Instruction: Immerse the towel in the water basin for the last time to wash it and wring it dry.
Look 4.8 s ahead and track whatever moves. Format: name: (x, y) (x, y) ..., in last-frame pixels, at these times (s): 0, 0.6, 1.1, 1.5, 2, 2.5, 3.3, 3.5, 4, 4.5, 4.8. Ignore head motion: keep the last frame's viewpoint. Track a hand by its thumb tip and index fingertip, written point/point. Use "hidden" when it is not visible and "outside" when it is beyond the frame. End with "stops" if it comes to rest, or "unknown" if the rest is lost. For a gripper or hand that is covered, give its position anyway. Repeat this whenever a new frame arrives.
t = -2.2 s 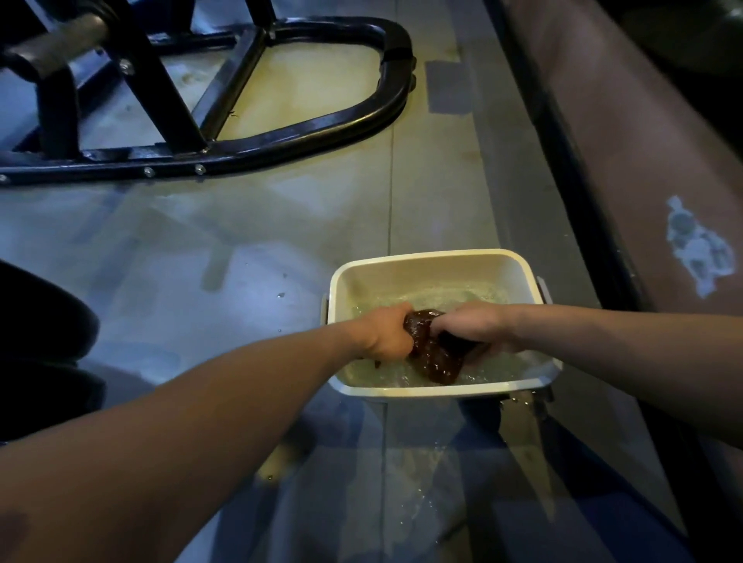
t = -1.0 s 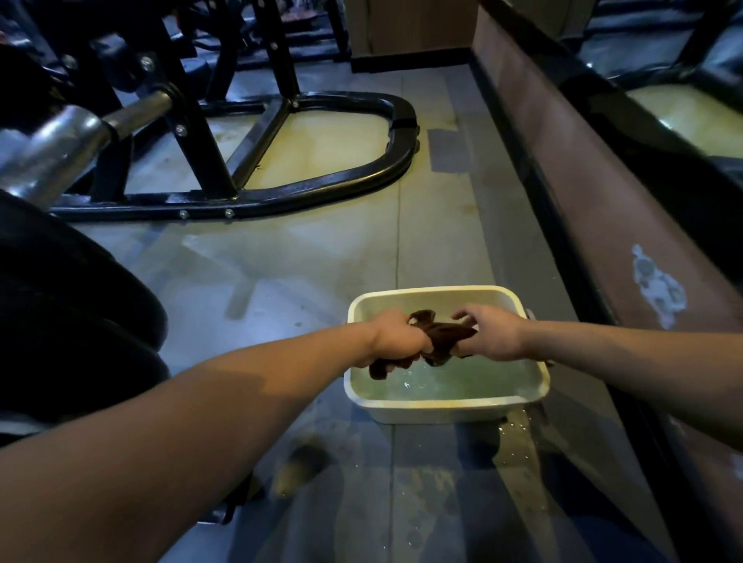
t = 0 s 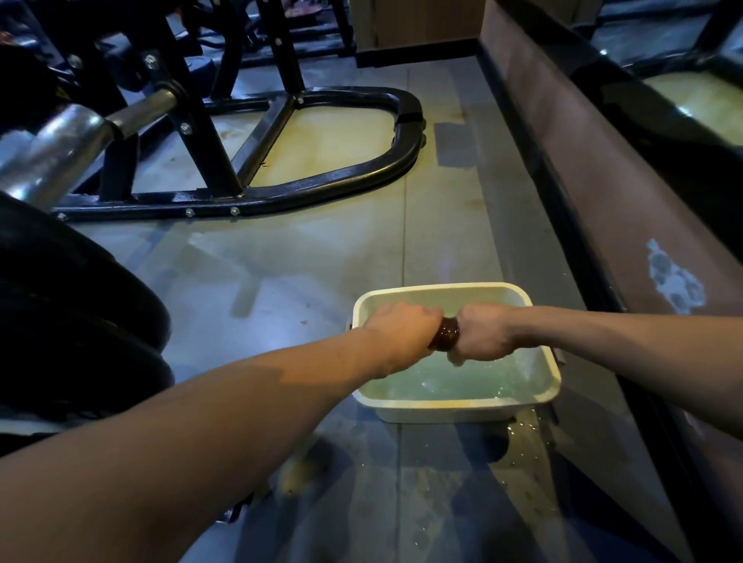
brown towel: (445, 333) (422, 332) (442, 326) (438, 337) (419, 328) (436, 325) (438, 335) (420, 315) (436, 315) (434, 316) (437, 323)
left hand: (433, 336)/(432, 318) (452, 325)/(445, 338) (438, 336)/(428, 336) (429, 342)/(442, 314) (441, 323)/(439, 336) (432, 354)/(422, 352) (429, 344)/(421, 330) (420, 321)/(408, 332) (442, 342)/(424, 340) (429, 315)/(425, 297) (430, 328)/(430, 299)
right hand: (455, 359)/(462, 357) (434, 343)/(426, 281) (440, 339)/(451, 346) (429, 364)/(441, 362) (440, 363)/(426, 286) (434, 335)/(447, 339) (431, 366)/(430, 336) (442, 353)/(424, 276) (438, 320)/(445, 319) (432, 351)/(446, 348) (431, 357)/(442, 353)

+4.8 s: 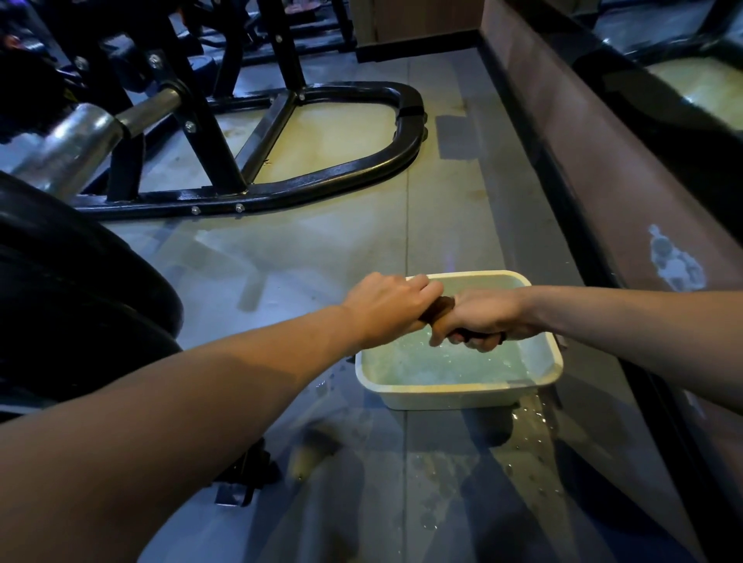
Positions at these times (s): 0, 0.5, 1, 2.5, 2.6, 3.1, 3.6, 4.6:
brown towel: (440, 310) (433, 309) (431, 297) (423, 304) (430, 289) (421, 308) (410, 311) (430, 254)
left hand: (433, 315)/(433, 287) (409, 307)/(409, 301) (446, 332)/(429, 333) (452, 299)/(446, 318) (457, 308)/(441, 320) (411, 321)/(408, 308) (404, 315)/(400, 286) (440, 279)/(414, 255)
right hand: (434, 343)/(446, 338) (426, 342)/(432, 321) (426, 312)/(424, 285) (434, 301)/(422, 273) (433, 298)/(425, 282) (432, 329)/(442, 329) (403, 347)/(410, 334) (428, 226)/(420, 257)

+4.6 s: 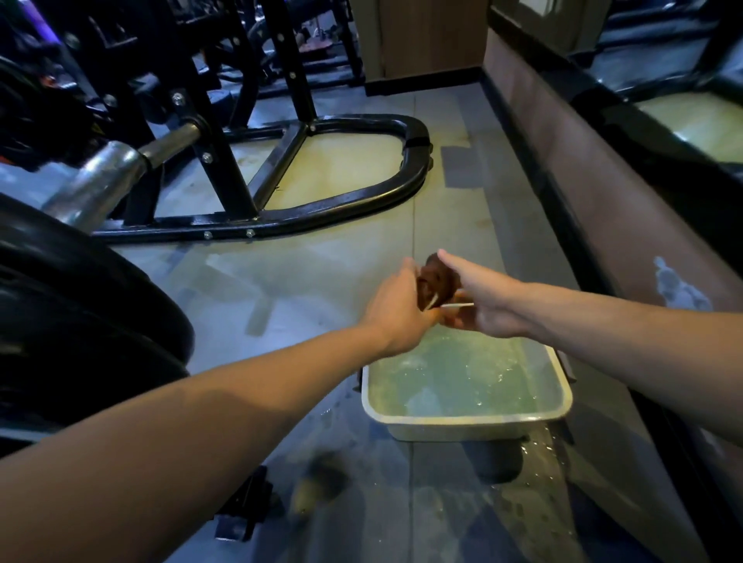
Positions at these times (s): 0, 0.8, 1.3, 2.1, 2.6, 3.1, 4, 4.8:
brown towel: (437, 284) (425, 219) (444, 208) (428, 199) (413, 210) (428, 222) (417, 226) (430, 229)
left hand: (447, 309)/(421, 285) (402, 198)/(413, 215) (402, 170)/(417, 202) (384, 128)/(387, 145) (322, 138)/(325, 149) (320, 154)/(334, 172) (378, 162)/(410, 177) (391, 173)/(398, 192)
right hand: (435, 257)/(427, 286) (462, 161)/(439, 180) (461, 144)/(447, 151) (430, 162)/(454, 173) (439, 161)/(447, 188) (481, 151)/(464, 178) (446, 164)/(443, 203) (449, 159)/(457, 164)

